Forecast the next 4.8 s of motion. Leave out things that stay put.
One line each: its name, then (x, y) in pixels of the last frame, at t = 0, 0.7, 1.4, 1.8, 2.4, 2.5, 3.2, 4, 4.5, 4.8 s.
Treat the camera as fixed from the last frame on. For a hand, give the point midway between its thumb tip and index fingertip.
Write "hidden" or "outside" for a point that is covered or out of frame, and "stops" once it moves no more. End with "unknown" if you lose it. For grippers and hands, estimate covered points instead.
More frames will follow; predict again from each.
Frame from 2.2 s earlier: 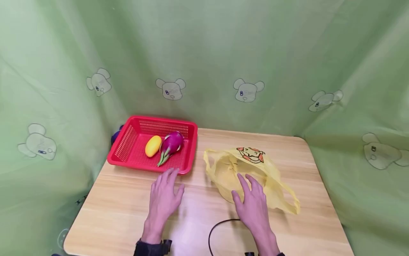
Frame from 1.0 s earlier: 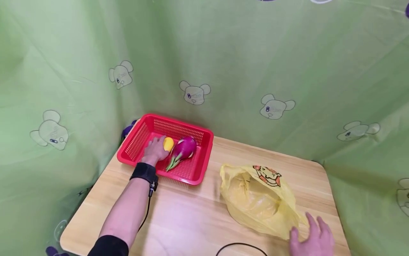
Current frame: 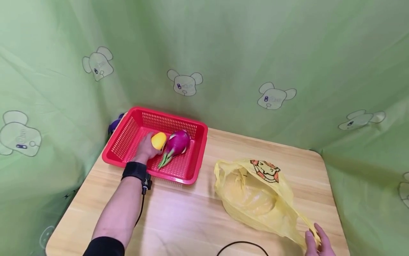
yellow mango: (158, 141) (156, 136) (157, 138) (168, 154) (208, 184) (213, 187) (235, 198) (243, 195) (249, 194) (249, 196)
yellow plastic bag: (256, 196) (256, 197) (250, 204) (248, 208) (244, 205) (243, 205) (242, 202) (249, 201) (256, 202) (259, 203)
left hand: (168, 142) (166, 138) (166, 140) (179, 157) (218, 188) (223, 190) (243, 201) (250, 197) (255, 196) (256, 198)
right hand: (323, 226) (320, 225) (323, 237) (319, 238) (312, 233) (311, 232) (306, 231) (307, 231) (312, 233) (313, 234)

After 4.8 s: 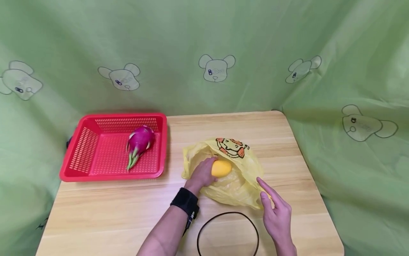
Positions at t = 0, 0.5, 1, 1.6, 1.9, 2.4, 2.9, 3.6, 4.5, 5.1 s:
left hand: (227, 168) (226, 169) (227, 168) (231, 173) (206, 174) (135, 162) (135, 137) (145, 127) (150, 128) (153, 130)

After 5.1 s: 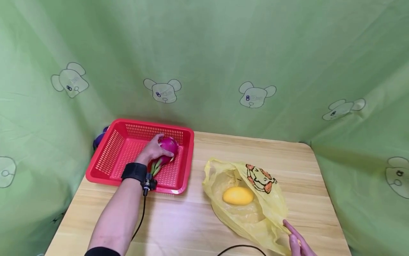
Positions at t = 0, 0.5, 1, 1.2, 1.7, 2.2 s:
right hand: (299, 226) (299, 224) (299, 224) (298, 223) (299, 228) (302, 234)

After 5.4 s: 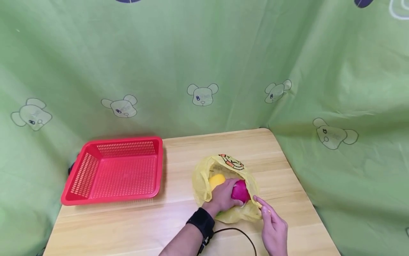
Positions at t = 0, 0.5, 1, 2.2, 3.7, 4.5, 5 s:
pink dragon fruit: (239, 192) (234, 188) (223, 188) (212, 199) stops
yellow plastic bag: (227, 188) (223, 188) (215, 188) (214, 190) (216, 191) (217, 191) (219, 194)
left hand: (251, 190) (245, 185) (235, 181) (204, 197) (217, 187) (212, 180) (212, 191)
right hand: (270, 200) (271, 200) (267, 202) (261, 198) (264, 197) (266, 196) (269, 195)

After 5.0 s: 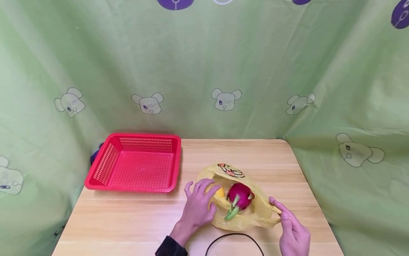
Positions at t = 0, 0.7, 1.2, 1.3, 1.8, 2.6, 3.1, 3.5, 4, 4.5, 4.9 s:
yellow plastic bag: (235, 198) (236, 199) (236, 201) (236, 203) (235, 208) (222, 217) (215, 215) stops
left hand: (227, 193) (227, 199) (210, 198) (209, 200) (207, 202) (213, 205) (233, 210) (237, 204) (246, 206) (247, 208) (242, 212)
right hand: (287, 204) (288, 204) (291, 200) (292, 200) (288, 199) (260, 192) (248, 193) (240, 194) (237, 196) (234, 200) (234, 206)

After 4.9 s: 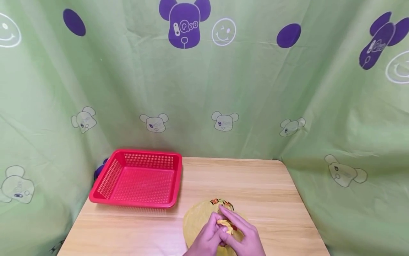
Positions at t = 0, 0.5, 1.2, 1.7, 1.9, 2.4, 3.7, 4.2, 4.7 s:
left hand: (237, 225) (237, 228) (235, 235) (229, 236) (230, 231) (226, 234) (224, 234) (225, 229) (227, 228)
right hand: (230, 219) (234, 224) (239, 222) (237, 223) (235, 223) (237, 221) (241, 216) (234, 219) (234, 225)

